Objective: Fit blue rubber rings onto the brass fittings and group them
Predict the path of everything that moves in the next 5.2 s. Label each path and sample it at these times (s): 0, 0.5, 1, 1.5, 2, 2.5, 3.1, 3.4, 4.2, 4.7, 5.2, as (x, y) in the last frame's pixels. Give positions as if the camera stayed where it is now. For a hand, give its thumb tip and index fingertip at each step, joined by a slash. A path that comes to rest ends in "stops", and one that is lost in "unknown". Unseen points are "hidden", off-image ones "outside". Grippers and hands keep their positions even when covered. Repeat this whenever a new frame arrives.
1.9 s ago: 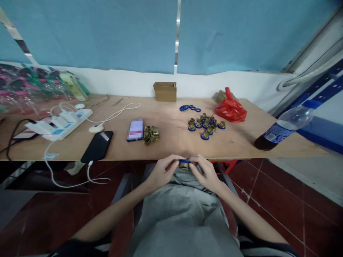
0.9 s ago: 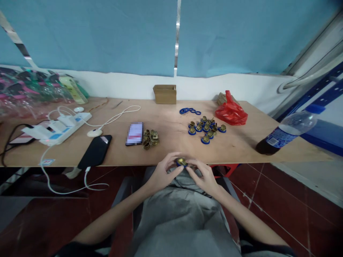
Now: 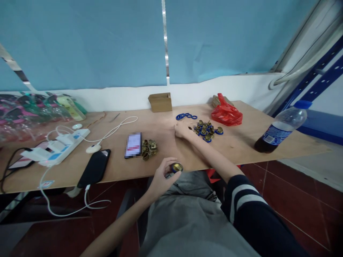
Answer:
brass fitting with blue ring: (176, 168) (174, 168) (173, 173) (179, 181) (179, 187) (179, 194) (177, 190) (179, 191) (186, 211) (186, 216) (186, 211)
small metal pin: hidden (177, 155) (184, 167) (185, 164) (184, 171) (187, 184) (189, 183) (194, 187) (193, 206) hidden hidden
left hand: (179, 172)/(176, 161) (177, 171)/(174, 161) (177, 178)/(174, 168) (179, 175)/(186, 174) (182, 175)/(185, 183) (181, 187)/(184, 194) (184, 190)/(186, 188) (184, 198)/(185, 182) (195, 225)/(190, 203) (195, 228)/(189, 204) (196, 229)/(190, 200)
right hand: (173, 134)/(174, 129) (185, 165)/(175, 156) (189, 174)/(182, 171) (190, 167)/(186, 163) (187, 173)/(185, 169) (193, 186)/(187, 185) (193, 186)/(189, 184) (193, 184)/(195, 189) (194, 205)/(194, 211) (197, 225)/(195, 217) (193, 221)/(197, 221)

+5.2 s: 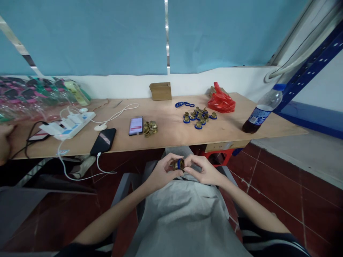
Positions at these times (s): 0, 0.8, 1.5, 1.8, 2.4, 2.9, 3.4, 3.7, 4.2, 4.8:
brass fitting with blue ring: (179, 164) (179, 156) (179, 149) (178, 149) (182, 158) (179, 152) (181, 143) (188, 133) (188, 126) (191, 122)
left hand: (186, 173)/(183, 160) (176, 155)/(182, 154) (176, 150)/(181, 146) (177, 152)/(181, 146) (185, 167)/(183, 152) (179, 155)/(183, 147) (180, 149)/(181, 138) (177, 144)/(180, 140) (178, 148)/(184, 141) (158, 131)/(158, 126)
right hand: (184, 168)/(187, 170) (181, 163)/(181, 165) (179, 156)/(180, 157) (185, 152)/(184, 149) (187, 158)/(187, 154) (182, 153)/(180, 152) (185, 140)/(184, 142) (192, 132)/(191, 134) (184, 136)/(183, 131) (186, 130)/(186, 129)

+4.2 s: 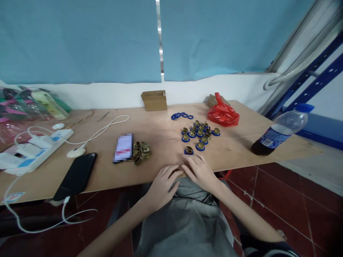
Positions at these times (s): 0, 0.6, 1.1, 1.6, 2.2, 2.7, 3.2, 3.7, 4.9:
brass fitting with blue ring: (189, 151) (192, 143) stops
brass fitting: hidden hidden (147, 148) (145, 145) (162, 161) (178, 192) (180, 213) (181, 211) (182, 206)
blue rubber ring: hidden (173, 119) (173, 117) (173, 118) (172, 135) (177, 208) (180, 234) (179, 226) (181, 219)
left hand: (176, 181)/(184, 171) (150, 158)/(150, 150) (150, 148)/(146, 144) (148, 146)/(145, 141) (162, 164)/(164, 154) (181, 201)/(178, 183) (180, 223)/(182, 197) (178, 215)/(183, 196) (180, 209)/(183, 203)
right hand: (184, 165)/(182, 157) (186, 155)/(186, 152) (173, 119)/(174, 115) (173, 121)/(173, 118) (174, 131)/(175, 134) (182, 193)/(182, 186) (187, 208)/(184, 196) (186, 206)/(180, 203) (188, 210)/(177, 198)

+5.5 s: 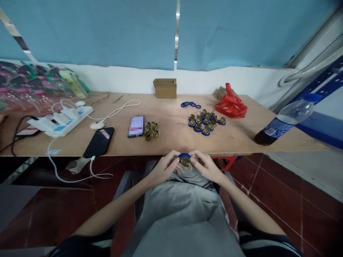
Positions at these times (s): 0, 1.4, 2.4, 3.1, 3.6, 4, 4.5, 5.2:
brass fitting: (185, 162) (183, 168) (174, 142) (172, 139) (173, 144) (175, 155) (177, 163) (177, 156)
blue rubber ring: (184, 157) (183, 171) (174, 144) (172, 141) (173, 146) (175, 157) (177, 165) (177, 158)
left hand: (181, 159)/(183, 160) (184, 176)/(182, 170) (176, 148)/(174, 139) (174, 145)/(172, 137) (176, 150)/(174, 141) (178, 163)/(177, 152) (179, 171)/(179, 159) (178, 164)/(178, 152)
right hand: (190, 159)/(186, 159) (189, 176)/(185, 172) (176, 111)/(177, 109) (177, 113)/(178, 111) (180, 119)/(177, 119) (183, 133)/(180, 132) (178, 136)/(182, 135) (180, 137)/(184, 134)

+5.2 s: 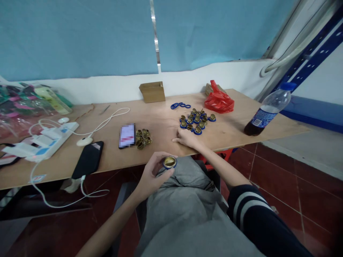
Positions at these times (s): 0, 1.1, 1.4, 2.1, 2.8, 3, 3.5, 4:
brass fitting: (169, 162) (170, 154) (172, 162) (177, 178) (176, 182) (179, 179) (178, 178) (179, 173)
blue rubber ring: (169, 163) (170, 155) (172, 163) (178, 178) (178, 182) (178, 180) hidden hidden
left hand: (172, 169)/(170, 158) (172, 161)/(171, 151) (176, 171)/(170, 154) (181, 186)/(180, 170) (181, 187)/(181, 174) (180, 186)/(181, 171) (175, 180)/(182, 175) (174, 176)/(181, 172)
right hand: (173, 140)/(177, 136) (174, 140)/(176, 138) (176, 140)/(177, 140) (185, 171)/(188, 176) (182, 185)/(189, 183) (181, 184)/(188, 185) (181, 184)/(183, 188) (181, 179)/(184, 184)

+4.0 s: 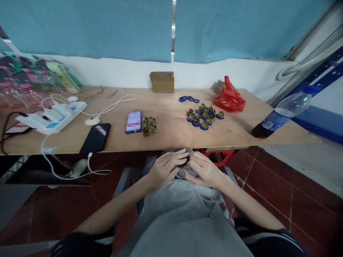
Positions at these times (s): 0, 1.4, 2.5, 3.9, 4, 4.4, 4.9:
brass fitting: (184, 163) (177, 172) (184, 168) (180, 143) (180, 143) (181, 145) (183, 152)
blue rubber ring: hidden (181, 170) (184, 169) (178, 142) (178, 140) (179, 143) (181, 149)
left hand: (178, 165)/(187, 162) (185, 174)/(188, 166) (184, 175)/(184, 163) (180, 148)/(178, 140) (179, 146)/(179, 138) (181, 149)/(181, 140) (182, 159)/(185, 145)
right hand: (185, 168)/(187, 173) (190, 162)/(193, 161) (190, 165)/(189, 163) (184, 146)/(183, 142) (183, 146)/(183, 141) (182, 150)/(183, 143) (185, 156)/(184, 152)

